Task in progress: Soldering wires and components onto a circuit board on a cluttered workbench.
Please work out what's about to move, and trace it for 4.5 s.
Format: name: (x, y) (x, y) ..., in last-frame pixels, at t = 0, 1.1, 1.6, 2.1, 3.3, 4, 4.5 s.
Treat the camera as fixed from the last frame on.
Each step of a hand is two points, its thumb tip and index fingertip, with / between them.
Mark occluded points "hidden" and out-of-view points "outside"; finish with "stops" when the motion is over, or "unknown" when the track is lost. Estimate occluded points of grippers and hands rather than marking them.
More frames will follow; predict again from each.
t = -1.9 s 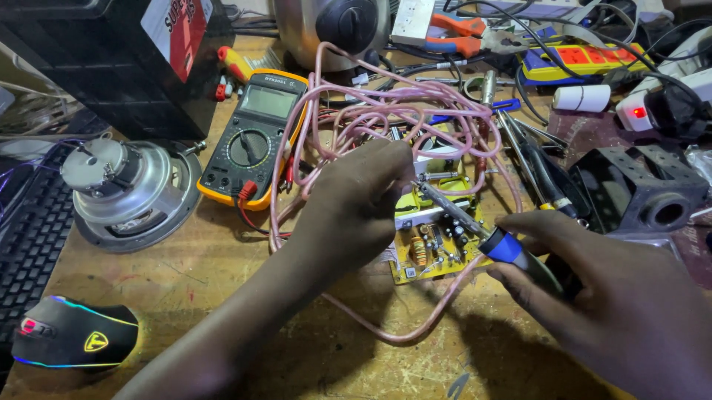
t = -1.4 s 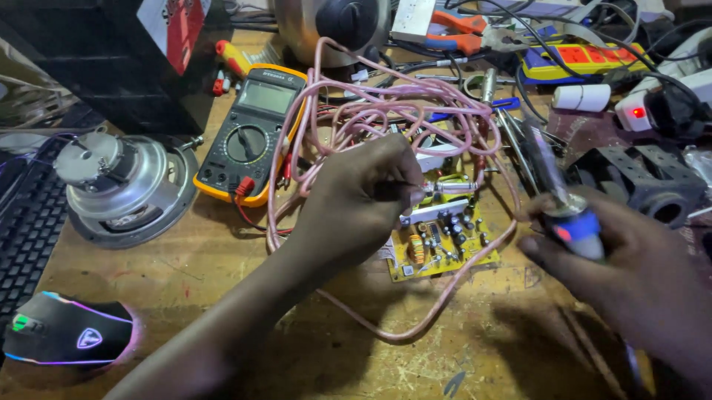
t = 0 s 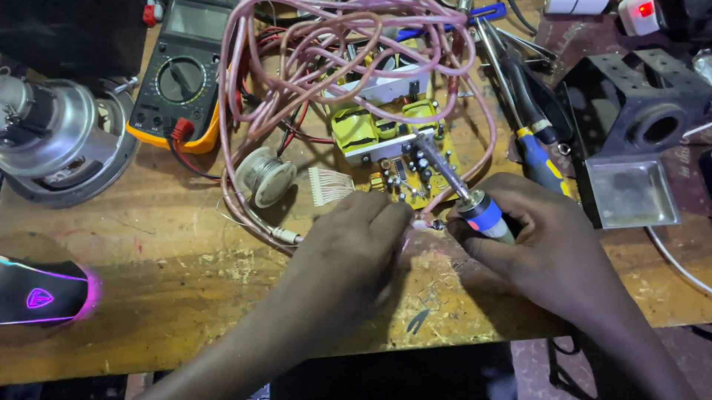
blue soldering iron: (483, 216) (476, 221) (488, 210) (507, 210) (484, 67) (465, 2) (452, 70)
tangled pink cable with metal plugs: (339, 56) (338, 68) (342, 65) (346, 63) (329, 35) (329, 21) (330, 1)
left hand: (398, 252)/(402, 228) (428, 260)/(415, 253) (432, 251)/(423, 237) (436, 244)/(422, 236) (313, 90)/(329, 89) (339, 92)/(356, 79) (338, 46)/(332, 50)
right hand: (462, 240)/(456, 221) (469, 254)/(447, 211) (462, 231)/(460, 215) (472, 232)/(472, 193) (438, 84)/(454, 93) (424, 23)/(437, 36) (433, 122)/(423, 93)

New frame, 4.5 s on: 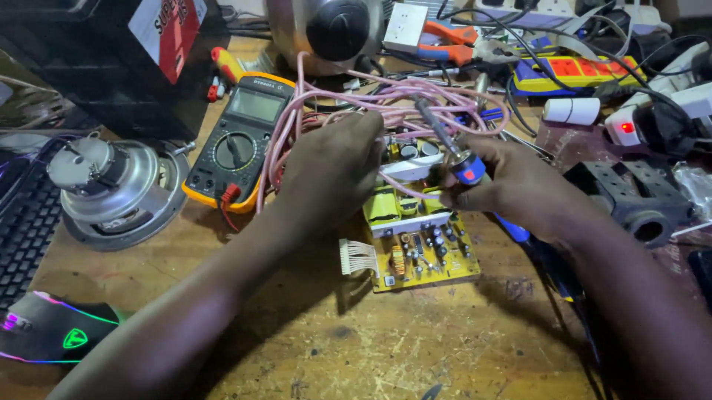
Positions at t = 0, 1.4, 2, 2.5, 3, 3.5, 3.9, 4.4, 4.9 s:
blue soldering iron: (468, 170) (449, 160) (473, 146) (463, 150) (462, 148) (458, 155) (455, 150) (484, 140) (474, 149)
tangled pink cable with metal plugs: (373, 111) (369, 120) (369, 112) (369, 113) (368, 113) (387, 114) (386, 115) (364, 117) (366, 115)
left hand: (375, 142)/(370, 145) (363, 180)/(383, 173) (399, 163)/(396, 160) (377, 173)/(399, 169) (422, 160)/(422, 167) (426, 169)/(425, 168) (425, 158)/(409, 179) (396, 169)/(414, 165) (385, 174)/(407, 162)
right hand: (451, 209)/(443, 185) (417, 180)/(419, 145) (433, 166)/(433, 152) (422, 165)/(427, 150) (418, 161)/(431, 148) (425, 175)/(426, 158) (416, 167)/(424, 157) (438, 162)/(446, 142) (441, 170)/(440, 149)

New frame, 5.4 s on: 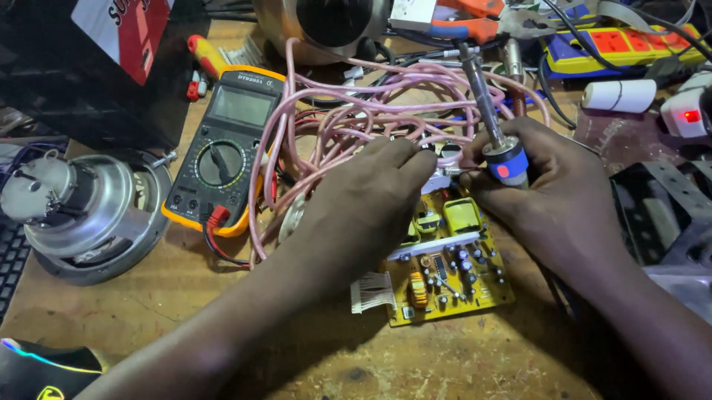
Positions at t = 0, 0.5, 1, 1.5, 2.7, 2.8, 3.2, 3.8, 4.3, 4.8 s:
blue soldering iron: (508, 166) (504, 170) (506, 167) (523, 150) (501, 160) (503, 157) (505, 152) (508, 158) (502, 164) (565, 175)
left hand: (402, 183)/(418, 178) (417, 167)/(416, 177) (397, 189)/(405, 187) (395, 180)/(402, 186) (419, 167)/(412, 182) (417, 168)/(411, 176) (413, 165)/(410, 181) (428, 168)/(420, 174) (426, 174)/(419, 175) (426, 175)/(417, 181)
right hand: (468, 187)/(466, 162) (477, 199)/(460, 156) (480, 197)/(464, 165) (496, 179)/(484, 138) (480, 185)/(462, 143) (491, 189)/(465, 145) (493, 185)/(463, 144) (475, 182)/(457, 156) (492, 195)/(458, 154) (588, 200)/(579, 129)

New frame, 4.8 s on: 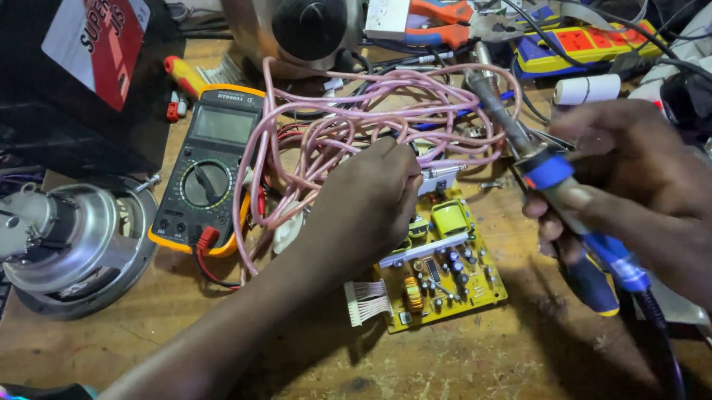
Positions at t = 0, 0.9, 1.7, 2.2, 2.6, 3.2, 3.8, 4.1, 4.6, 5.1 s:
blue soldering iron: (547, 172) (543, 223) (511, 217) (512, 217) (507, 220) (507, 224) (506, 222) (505, 226) (581, 168) (481, 121)
left hand: (415, 180)/(406, 188) (404, 178)/(399, 188) (393, 182)/(401, 188) (396, 184)/(402, 187) (401, 177)/(400, 187) (398, 181)/(401, 189) (394, 184)/(405, 184) (396, 182)/(405, 185) (394, 179)/(400, 187) (388, 195)/(407, 188)
right hand: (570, 195)/(556, 128) (582, 248)/(556, 236) (542, 241)/(513, 220) (545, 244)/(517, 224) (535, 246)/(510, 235) (526, 258)/(500, 256) (524, 253)/(504, 264) (526, 265)/(498, 267) (611, 209)/(576, 199) (469, 189)/(458, 140)

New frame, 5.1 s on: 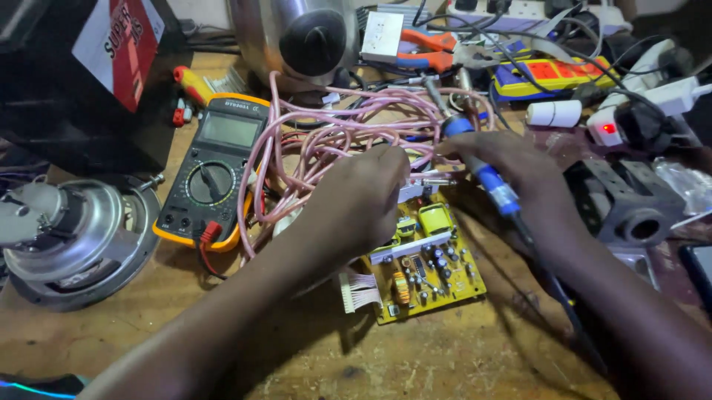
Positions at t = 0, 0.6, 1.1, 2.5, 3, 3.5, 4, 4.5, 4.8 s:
blue soldering iron: (459, 131) (427, 124) (471, 122) (451, 129) (442, 134) (454, 126) (449, 131) (442, 137) (443, 137)
white solder spool: (285, 224) (285, 224) (285, 224) (285, 224) (285, 224) (285, 224) (285, 224) (275, 227) (267, 217)
left hand: (378, 195)/(395, 189) (339, 153)/(352, 145) (384, 169)/(398, 177) (423, 181)/(422, 177) (425, 188)/(421, 184) (427, 189)/(423, 184) (412, 180)/(406, 185) (392, 190)/(398, 188) (383, 192)/(402, 194)
right hand: (450, 190)/(439, 146) (432, 167)/(415, 142) (467, 153)/(460, 147) (435, 195)/(435, 164) (445, 205)/(428, 177) (436, 186)/(446, 164) (430, 187)/(430, 161) (439, 174)/(425, 164) (439, 185)/(427, 162)

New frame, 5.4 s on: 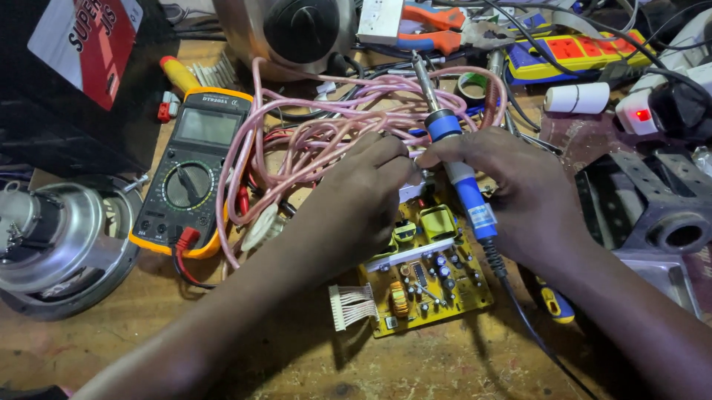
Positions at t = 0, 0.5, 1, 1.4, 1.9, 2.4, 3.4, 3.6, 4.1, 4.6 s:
blue soldering iron: (445, 128) (447, 126) (442, 128) (436, 137) (550, 137) (503, 215) (488, 213) stops
left hand: (387, 200)/(405, 188) (407, 177)/(389, 192) (402, 184)/(397, 181) (403, 188)/(389, 189) (399, 178)/(394, 187) (399, 179)/(391, 180) (391, 178)/(391, 180) (391, 175)/(391, 182) (385, 180)/(380, 190) (380, 185)/(376, 187)
right hand: (438, 178)/(425, 160) (441, 190)/(431, 160) (441, 187)/(427, 167) (438, 197)/(421, 174) (572, 175)/(552, 174) (538, 234)/(506, 248) (516, 238)/(482, 243) (513, 239)/(482, 243) (517, 233)/(486, 249) (520, 234)/(485, 245)

